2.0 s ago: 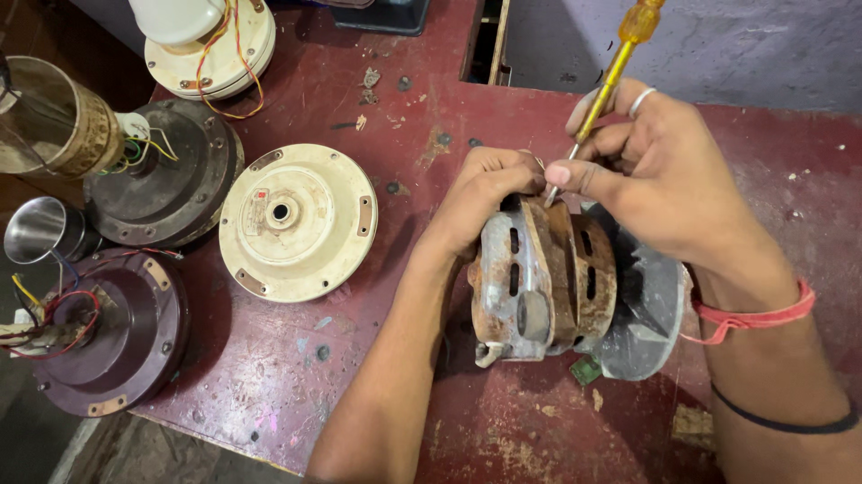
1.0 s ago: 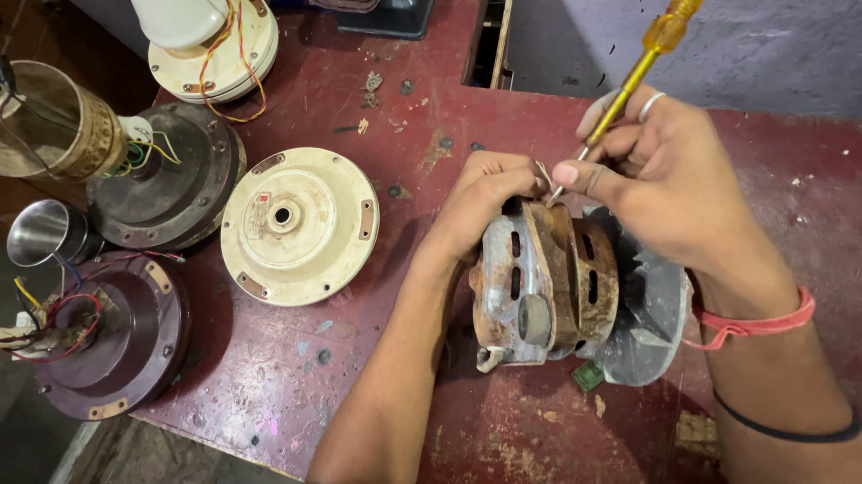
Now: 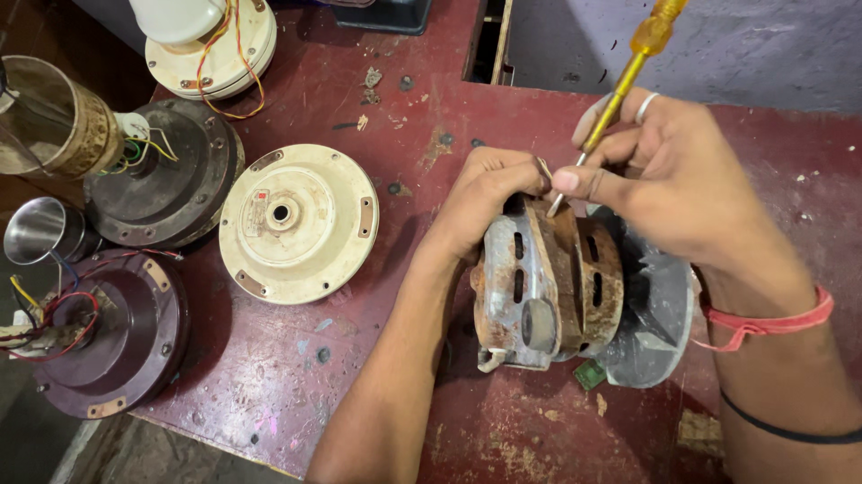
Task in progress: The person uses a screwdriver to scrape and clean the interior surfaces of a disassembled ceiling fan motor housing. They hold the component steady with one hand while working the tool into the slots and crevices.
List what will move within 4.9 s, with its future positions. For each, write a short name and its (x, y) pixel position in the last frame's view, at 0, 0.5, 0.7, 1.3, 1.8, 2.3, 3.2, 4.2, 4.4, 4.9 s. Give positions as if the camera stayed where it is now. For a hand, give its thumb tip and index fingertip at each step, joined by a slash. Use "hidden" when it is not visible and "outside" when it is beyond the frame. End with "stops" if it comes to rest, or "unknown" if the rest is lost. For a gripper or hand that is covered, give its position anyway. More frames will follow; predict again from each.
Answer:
yellow-handled screwdriver: (620, 94) (619, 95) (616, 102) (610, 101) (716, 53) (739, 50) (599, 97) (603, 102) (620, 95) (612, 100)
right hand: (565, 170)/(581, 133) (564, 176)/(579, 139) (562, 175)/(577, 140) (569, 175)/(583, 143) (674, 76)/(685, 66) (707, 70)/(709, 77) (561, 160)/(569, 134) (562, 158)/(572, 132) (570, 150)/(578, 123) (564, 155)/(572, 139)

